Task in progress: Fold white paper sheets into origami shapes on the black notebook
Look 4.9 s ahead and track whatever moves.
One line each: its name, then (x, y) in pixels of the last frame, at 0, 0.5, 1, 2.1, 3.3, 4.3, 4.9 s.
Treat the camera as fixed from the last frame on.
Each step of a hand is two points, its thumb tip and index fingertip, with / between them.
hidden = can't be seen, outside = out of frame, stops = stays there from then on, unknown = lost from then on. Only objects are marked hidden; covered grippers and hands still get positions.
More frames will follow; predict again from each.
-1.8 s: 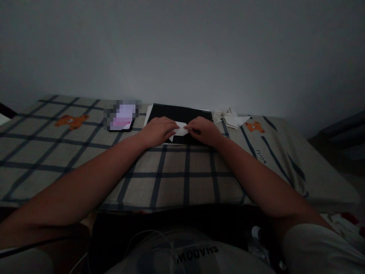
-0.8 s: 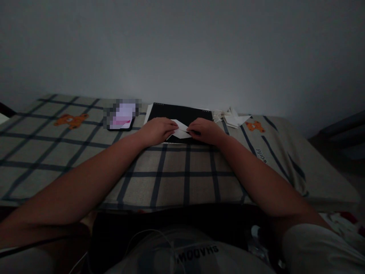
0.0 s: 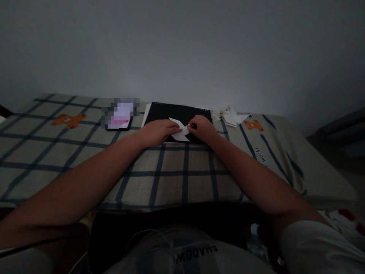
white origami pinwheel: (181, 131) (180, 131) (178, 131) (180, 131) (181, 129) (197, 107) (233, 109)
left hand: (172, 134)/(181, 131) (171, 132)/(181, 132) (175, 133)/(177, 133) (176, 133)/(179, 132) (175, 137)/(179, 130) (187, 111)/(187, 118) (217, 110)/(214, 103)
right hand: (188, 126)/(188, 129) (186, 130)/(186, 133) (184, 133)/(182, 135) (192, 138)/(190, 139) (188, 133)/(187, 129) (202, 113)/(204, 112) (237, 112)/(238, 115)

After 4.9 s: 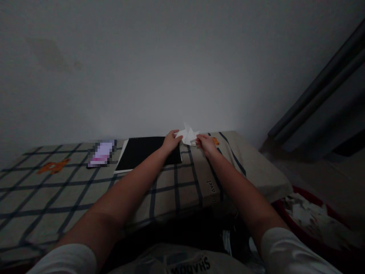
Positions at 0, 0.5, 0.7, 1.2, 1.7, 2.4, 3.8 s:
white origami pinwheel: (188, 135) (195, 137) (195, 137) (196, 139) (196, 137) (189, 138) (195, 139)
left hand: (182, 137)/(180, 131) (189, 139)/(190, 134) (190, 140)/(190, 136) (195, 142)/(194, 140) (196, 143)/(195, 140) (171, 147)/(172, 143) (130, 166)/(131, 162)
right hand: (196, 136)/(197, 138) (202, 138)/(201, 138) (201, 138)/(201, 139) (201, 138)/(203, 136) (200, 139)/(198, 139) (191, 136)/(190, 136) (151, 164)/(146, 162)

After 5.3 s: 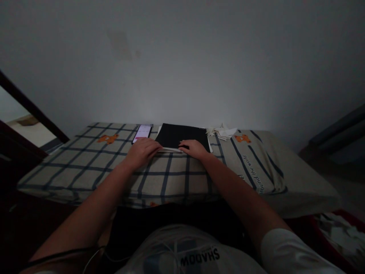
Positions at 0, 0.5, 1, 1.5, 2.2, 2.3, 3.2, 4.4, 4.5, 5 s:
white paper sheet: (170, 150) (169, 127) (179, 127) (183, 122) (179, 124) (179, 124) (183, 123) (188, 127) stops
left hand: (161, 149)/(162, 149) (160, 108)/(159, 109) (163, 115)/(164, 115) (187, 126)/(188, 124) (176, 128)/(178, 128) (175, 127)/(177, 126) (182, 129)/(179, 125) (186, 131)/(186, 131) (183, 127)/(185, 130) (184, 130)/(183, 131)
right hand: (180, 149)/(178, 146) (181, 134)/(179, 135) (194, 128)/(195, 129) (191, 129)/(190, 131) (186, 140)/(184, 140) (186, 139)/(184, 141) (195, 125)/(196, 130) (190, 130)/(193, 136) stops

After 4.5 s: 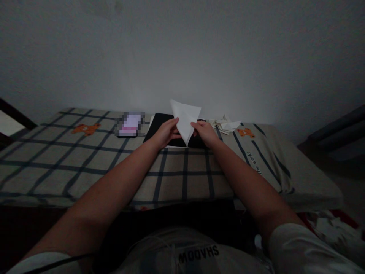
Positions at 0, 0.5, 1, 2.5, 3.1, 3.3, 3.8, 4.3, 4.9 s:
white paper sheet: (186, 119) (185, 118) (184, 117) (181, 117) (180, 119) (179, 119) (178, 117) stops
left hand: (180, 118)/(183, 121) (182, 121)/(180, 123) (181, 123)/(181, 122) (185, 128)/(182, 123) (177, 121)/(176, 120) (175, 121)/(175, 120) (174, 119)/(174, 118) stops
right hand: (189, 122)/(192, 130) (189, 121)/(192, 129) (190, 118)/(193, 130) (188, 124)/(189, 128) (190, 127)/(189, 130) (189, 129)/(187, 132) (189, 127)/(188, 128) stops

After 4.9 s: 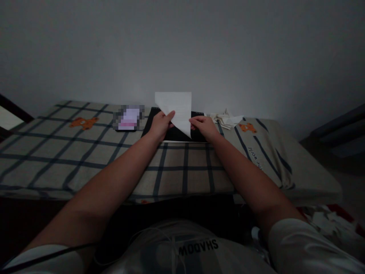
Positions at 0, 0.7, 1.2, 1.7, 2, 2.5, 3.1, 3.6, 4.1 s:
white paper sheet: (177, 109) (183, 112) (182, 112) (183, 111) (181, 112) (182, 111) (184, 105) (185, 105) (178, 99)
left hand: (176, 111)/(174, 111) (176, 110)/(176, 112) (176, 111)/(176, 112) (172, 110)/(171, 111) (169, 107)/(167, 111) (164, 103)/(167, 107) (184, 118)/(183, 119) (188, 122)/(187, 123) (183, 117)/(182, 119)
right hand: (189, 120)/(189, 122) (192, 115)/(193, 119) (193, 116)/(193, 121) (192, 115)/(193, 121) (192, 116)/(193, 121) (192, 116)/(193, 121) (193, 113)/(193, 120) (194, 111)/(194, 119) (186, 118)/(187, 123)

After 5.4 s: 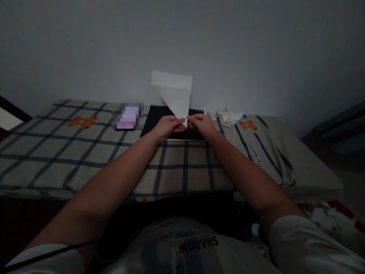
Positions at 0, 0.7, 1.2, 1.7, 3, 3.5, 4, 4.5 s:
white paper sheet: (176, 91) (176, 91) (176, 100) (176, 100) (174, 89) (177, 90) (182, 91) (183, 95)

